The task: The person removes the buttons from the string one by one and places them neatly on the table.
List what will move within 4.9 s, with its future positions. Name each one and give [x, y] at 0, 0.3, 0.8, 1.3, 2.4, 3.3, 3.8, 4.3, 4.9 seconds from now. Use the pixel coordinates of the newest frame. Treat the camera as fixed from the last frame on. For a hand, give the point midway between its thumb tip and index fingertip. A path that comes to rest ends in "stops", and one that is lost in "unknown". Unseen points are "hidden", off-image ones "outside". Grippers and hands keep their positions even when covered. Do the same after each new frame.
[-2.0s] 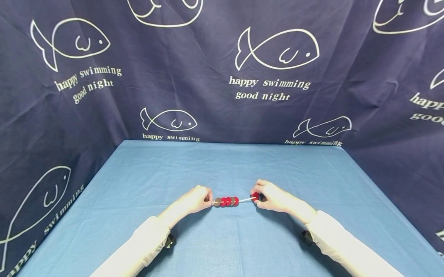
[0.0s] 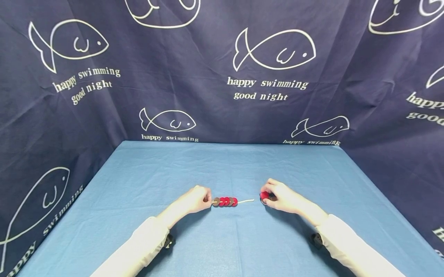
red button: [264, 195] [267, 196] [272, 195] [275, 196] [282, 198] stops
right hand: [268, 199] [271, 199] [276, 198] [280, 198] [287, 201] [288, 202] [288, 203] [288, 202] [284, 198]

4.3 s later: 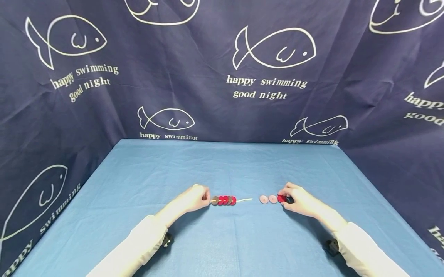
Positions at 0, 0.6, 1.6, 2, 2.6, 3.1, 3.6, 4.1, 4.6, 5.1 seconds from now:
right hand: [286, 201] [283, 197] [271, 192] [264, 192] [257, 194] [251, 194] [244, 196] [240, 197] [235, 199] [233, 200]

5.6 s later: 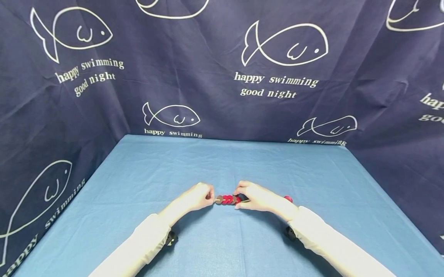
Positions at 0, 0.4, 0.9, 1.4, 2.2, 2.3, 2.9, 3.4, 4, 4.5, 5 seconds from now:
red button: [238, 199] [238, 199] [238, 197] [238, 198] [240, 198] [240, 198] [242, 197] [245, 197] [248, 197] [250, 197] [252, 197]
right hand: [238, 203] [239, 205] [238, 202] [238, 202] [242, 202] [243, 201] [244, 201] [248, 202] [252, 202] [254, 202] [256, 202]

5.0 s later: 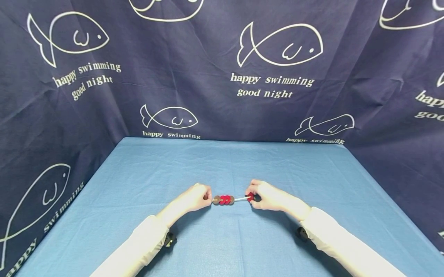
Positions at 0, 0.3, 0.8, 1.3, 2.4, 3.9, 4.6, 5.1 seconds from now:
red button: [250, 197] [252, 197] [253, 197] [256, 197] [261, 197] [269, 196] [272, 195] [275, 195]
right hand: [253, 201] [255, 201] [257, 202] [258, 201] [264, 199] [273, 198] [276, 197] [279, 196]

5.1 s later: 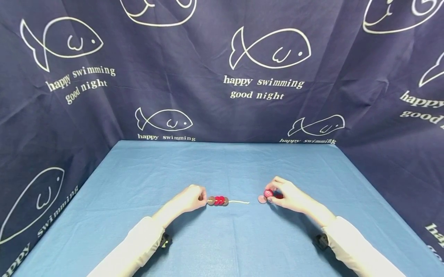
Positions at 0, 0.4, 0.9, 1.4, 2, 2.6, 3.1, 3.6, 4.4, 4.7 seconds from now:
red button: [268, 194] [271, 194] [274, 194] [276, 192] [281, 194] [285, 196] stops
right hand: [273, 195] [275, 195] [279, 195] [281, 194] [286, 196] [290, 198] stops

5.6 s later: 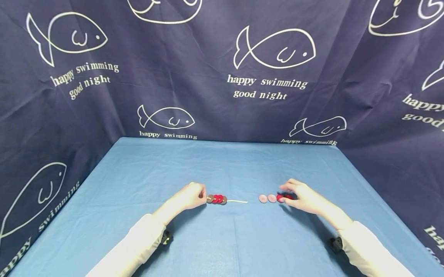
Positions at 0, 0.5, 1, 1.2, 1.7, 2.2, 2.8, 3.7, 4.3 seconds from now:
right hand: [285, 196] [273, 194] [264, 194] [261, 193] [253, 193] [245, 194] [239, 197] [229, 200] [226, 203]

